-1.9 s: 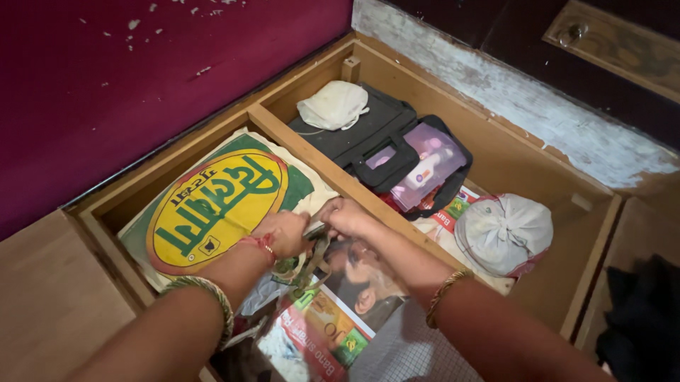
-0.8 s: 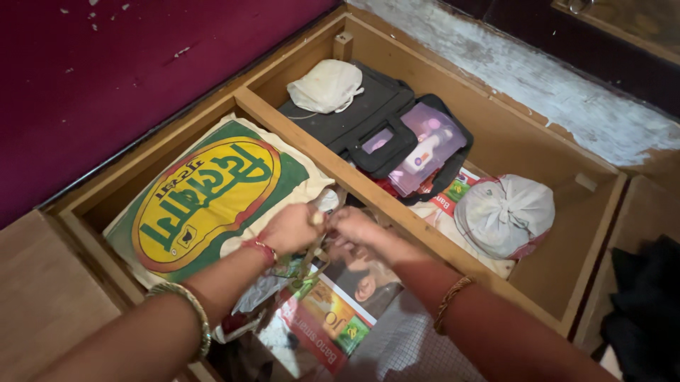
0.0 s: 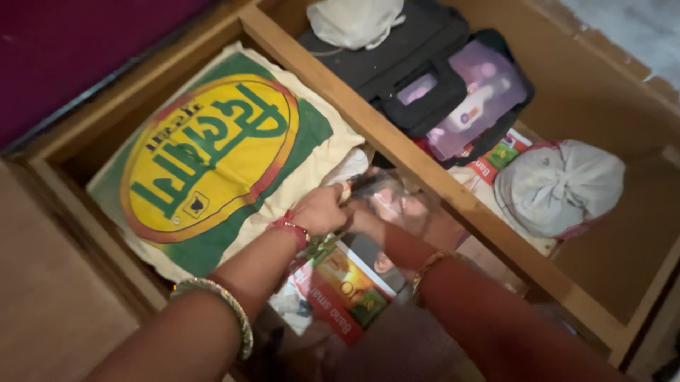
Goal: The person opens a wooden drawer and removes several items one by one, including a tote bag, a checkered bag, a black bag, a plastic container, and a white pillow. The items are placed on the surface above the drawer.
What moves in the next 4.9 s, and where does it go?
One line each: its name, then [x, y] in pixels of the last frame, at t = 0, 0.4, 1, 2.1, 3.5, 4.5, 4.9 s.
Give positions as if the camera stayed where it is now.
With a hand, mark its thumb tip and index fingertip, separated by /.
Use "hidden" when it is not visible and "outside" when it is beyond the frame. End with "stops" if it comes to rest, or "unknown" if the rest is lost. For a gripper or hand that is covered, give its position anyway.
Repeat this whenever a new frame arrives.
cream tote bag with green and yellow print: [218, 164] [216, 189] [193, 175] [266, 151] [207, 131] [154, 141] [144, 143]
left hand: [354, 208]/[343, 196] [348, 228]/[339, 206] [320, 219]/[312, 191] [291, 1]/[295, 2] outside [182, 103]/[181, 85] [177, 140]/[192, 119]
right hand: [330, 225]/[334, 214] [330, 257]/[327, 240] [339, 263]/[341, 257] [336, 233]/[340, 224] [205, 125]/[241, 148] [196, 105]/[167, 20] [192, 149]/[197, 131]

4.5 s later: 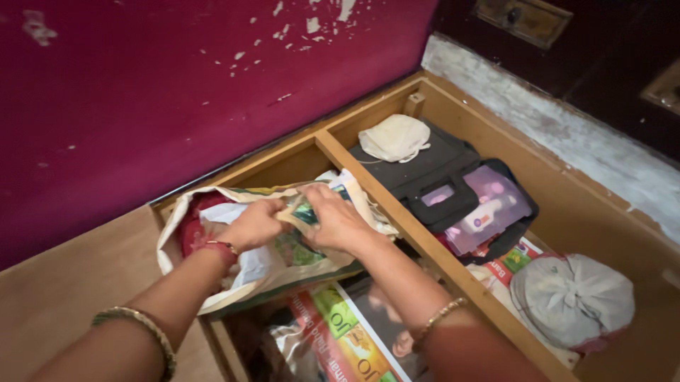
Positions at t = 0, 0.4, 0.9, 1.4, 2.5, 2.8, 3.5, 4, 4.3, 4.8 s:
cream tote bag with green and yellow print: [274, 249] [267, 250] [297, 271] [302, 271] [289, 265] [290, 259] [287, 262] [294, 251] [296, 243] [293, 264]
left hand: [291, 227]/[289, 216] [287, 249]/[294, 237] [279, 256]/[279, 255] [284, 253]/[285, 247] [303, 253]/[311, 222] [315, 248]/[324, 213] [358, 311]/[357, 307] [346, 312]/[343, 308] [311, 324]/[309, 321] [270, 353]/[268, 337]
right hand: [306, 232]/[301, 191] [293, 256]/[295, 244] [269, 266]/[298, 255] [303, 263]/[316, 213] [393, 253]/[405, 225] [404, 258]/[420, 227] [409, 251]/[427, 251] [411, 262]/[411, 257] [412, 324]/[420, 321] [349, 308]/[376, 297]

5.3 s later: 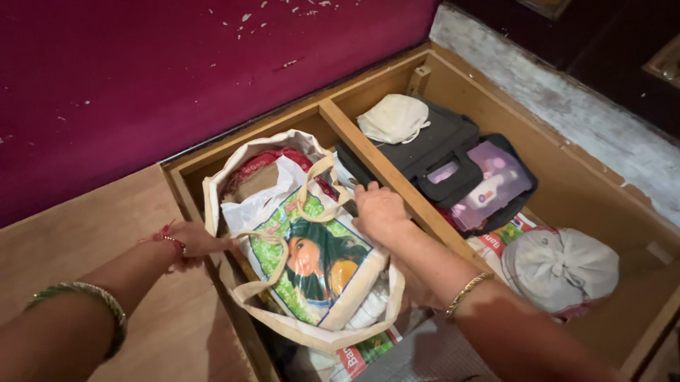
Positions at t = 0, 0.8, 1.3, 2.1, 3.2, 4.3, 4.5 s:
cream tote bag with green and yellow print: [300, 242] [327, 241] [323, 254] [309, 227] outside outside outside
left hand: [238, 245]/[197, 261] [276, 243]/[268, 263] [268, 255]/[274, 271] [216, 261]/[232, 264] outside outside [80, 333]/[61, 288]
right hand: [355, 225]/[364, 197] [367, 213]/[381, 217] [377, 223]/[376, 234] [397, 205]/[389, 220] outside [114, 326]/[174, 328] [205, 295]/[253, 307]

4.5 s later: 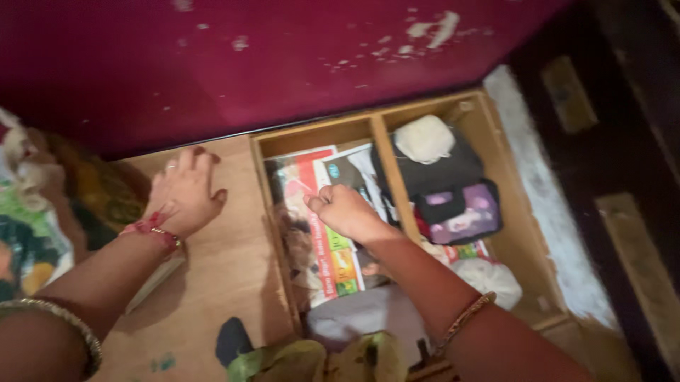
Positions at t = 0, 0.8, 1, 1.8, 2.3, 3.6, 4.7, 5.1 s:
checkered duffel bag with black straps: [367, 318] [367, 318] [367, 318] [367, 318] [367, 318] [403, 292] [403, 253] [387, 228]
left hand: [223, 194]/[213, 161] [350, 217]/[350, 203] [349, 210]/[351, 196] [291, 189]/[295, 179] [335, 211]/[336, 203] [416, 253]/[414, 250] [400, 234]/[399, 231] [385, 228]/[383, 222]
right hand: [310, 201]/[329, 217] [396, 224]/[405, 239] [386, 220]/[397, 231] [354, 210]/[366, 225] [379, 230]/[384, 235] [434, 294]/[439, 297] [404, 212]/[399, 213] [407, 223]/[407, 227]

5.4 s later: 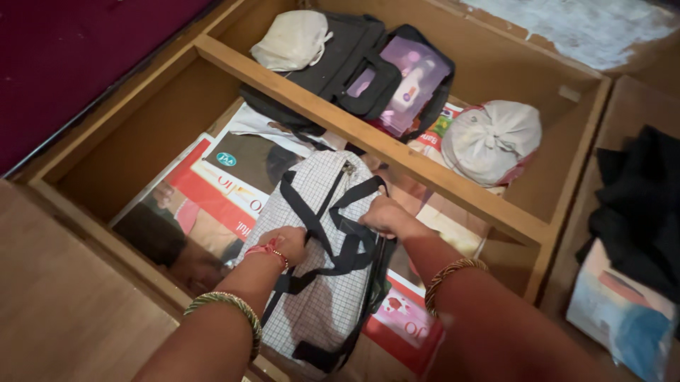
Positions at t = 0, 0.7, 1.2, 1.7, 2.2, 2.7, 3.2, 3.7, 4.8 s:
checkered duffel bag with black straps: [319, 260] [315, 265] [312, 279] [300, 275] [301, 266] [295, 273] [241, 325] outside hidden
left hand: [304, 247]/[300, 240] [298, 299]/[308, 263] [342, 284]/[320, 293] [325, 280]/[318, 274] [325, 286]/[311, 269] [316, 257]/[313, 267] [203, 129]/[206, 151] [37, 26]/[1, 68] unknown
right hand: [361, 221]/[377, 228] [335, 246]/[355, 222] [347, 247]/[357, 237] [362, 282]/[369, 288] [352, 283]/[378, 293] [351, 235]/[352, 236] [195, 129]/[196, 153] outside unknown

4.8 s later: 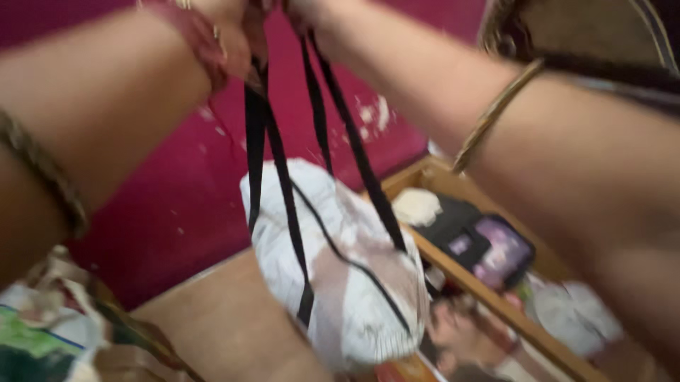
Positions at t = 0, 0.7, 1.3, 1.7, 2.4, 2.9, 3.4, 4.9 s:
checkered duffel bag with black straps: [338, 265] [238, 246] [281, 249] [289, 252] [282, 265] [249, 272] [249, 264] [249, 264]
left hand: [248, 62]/[257, 71] [199, 96]/[205, 113] [249, 221]/[208, 230] [255, 225]/[218, 240] [219, 239]/[208, 241] [166, 250]/[146, 249] [228, 194]/[223, 193] [426, 237]/[419, 229]
right hand: outside [198, 146]/[192, 133] [289, 288]/[275, 238] [318, 314]/[284, 274] [302, 323]/[272, 283] [275, 317]/[244, 281] [268, 276]/[262, 252] [471, 245]/[469, 233]

